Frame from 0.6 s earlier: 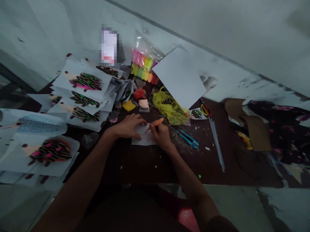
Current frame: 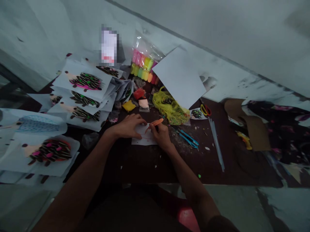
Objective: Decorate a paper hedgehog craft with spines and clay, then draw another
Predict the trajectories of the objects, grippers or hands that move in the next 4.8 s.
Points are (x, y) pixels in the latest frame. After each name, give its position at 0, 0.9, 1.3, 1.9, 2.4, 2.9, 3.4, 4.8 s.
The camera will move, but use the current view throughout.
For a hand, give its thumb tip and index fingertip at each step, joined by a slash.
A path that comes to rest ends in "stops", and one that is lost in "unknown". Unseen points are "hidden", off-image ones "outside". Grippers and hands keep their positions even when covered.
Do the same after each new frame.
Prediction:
orange marker pen: (156, 123) (157, 123) (158, 123) (165, 125) (158, 128) (158, 128) (159, 128) (167, 127)
right hand: (149, 124)/(149, 127) (150, 125)/(150, 128) (152, 124)/(152, 127) (158, 123)/(158, 127) (150, 127)/(148, 131) (150, 127)/(148, 130) (151, 127)/(149, 130) (161, 126)/(160, 130)

